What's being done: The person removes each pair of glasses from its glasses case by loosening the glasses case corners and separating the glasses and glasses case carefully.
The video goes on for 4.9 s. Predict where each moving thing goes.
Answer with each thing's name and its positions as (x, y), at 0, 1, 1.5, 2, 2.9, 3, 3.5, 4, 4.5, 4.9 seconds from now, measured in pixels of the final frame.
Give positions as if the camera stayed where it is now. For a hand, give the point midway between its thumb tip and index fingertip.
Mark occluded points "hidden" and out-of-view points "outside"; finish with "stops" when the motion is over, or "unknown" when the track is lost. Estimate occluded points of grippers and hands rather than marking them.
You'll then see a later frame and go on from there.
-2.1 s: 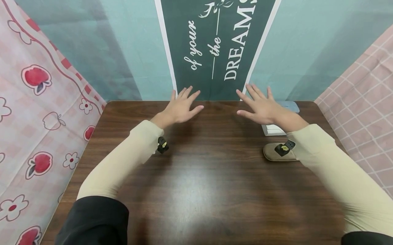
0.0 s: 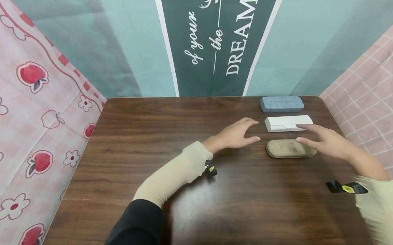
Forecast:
beige glasses case: (290, 148) (290, 148) (289, 148) (289, 148) (268, 145) (266, 145) (258, 145) (246, 140) (234, 134) (224, 132)
left hand: (265, 130) (284, 150) (283, 149) (282, 148) (262, 144) (260, 143) (250, 141) (237, 135) (224, 131) (214, 129)
right hand: (304, 133) (309, 147) (308, 147) (307, 147) (288, 145) (285, 145) (275, 141) (263, 136) (250, 131) (240, 128)

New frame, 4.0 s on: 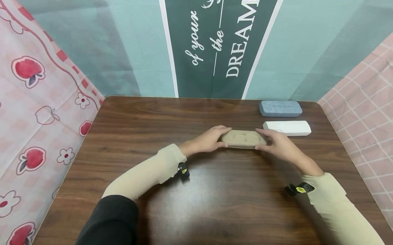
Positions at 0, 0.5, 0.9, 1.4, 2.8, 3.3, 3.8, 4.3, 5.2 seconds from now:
beige glasses case: (243, 139) (231, 133) (221, 131) (215, 131) stops
left hand: (235, 136) (222, 131) (212, 129) (206, 129) stops
right hand: (261, 139) (248, 133) (238, 130) (230, 130) (230, 130) (231, 131) (231, 130) stops

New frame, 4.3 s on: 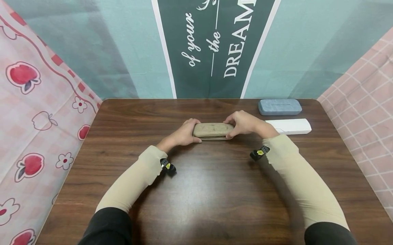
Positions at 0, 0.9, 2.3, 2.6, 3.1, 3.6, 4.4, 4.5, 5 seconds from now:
right hand: (230, 131) (231, 129) (231, 123) (231, 122) (230, 122) (230, 120) (234, 121) (231, 122) (223, 127)

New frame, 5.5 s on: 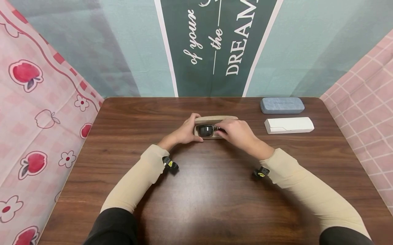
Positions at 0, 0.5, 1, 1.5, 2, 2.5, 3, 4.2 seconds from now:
dark sunglasses: (214, 131) (213, 131) (213, 131) (213, 131) (213, 131) (213, 131) (215, 130) (212, 146)
right hand: (220, 130) (219, 130) (219, 129) (221, 128) (221, 129) (221, 128) (223, 127) (219, 143)

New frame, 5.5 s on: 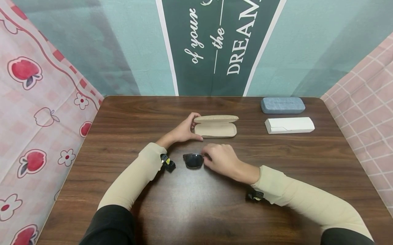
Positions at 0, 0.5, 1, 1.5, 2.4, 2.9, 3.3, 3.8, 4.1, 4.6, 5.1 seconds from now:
dark sunglasses: (201, 161) (199, 161) (196, 163) (194, 164) (190, 168) (192, 170) (187, 174) stops
right hand: (208, 157) (206, 158) (202, 160) (199, 161) (196, 167) (198, 168) (193, 173) (189, 175) (188, 175) (191, 166) (196, 154)

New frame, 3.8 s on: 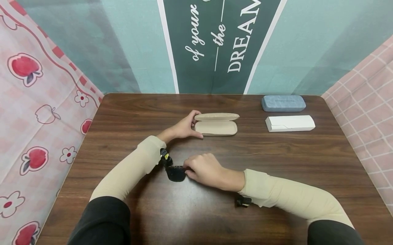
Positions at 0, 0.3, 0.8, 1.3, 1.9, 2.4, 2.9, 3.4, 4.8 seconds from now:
right hand: (189, 172) (188, 172) (191, 163) (196, 151) (200, 140) (198, 137) (199, 134) (205, 126) (223, 111)

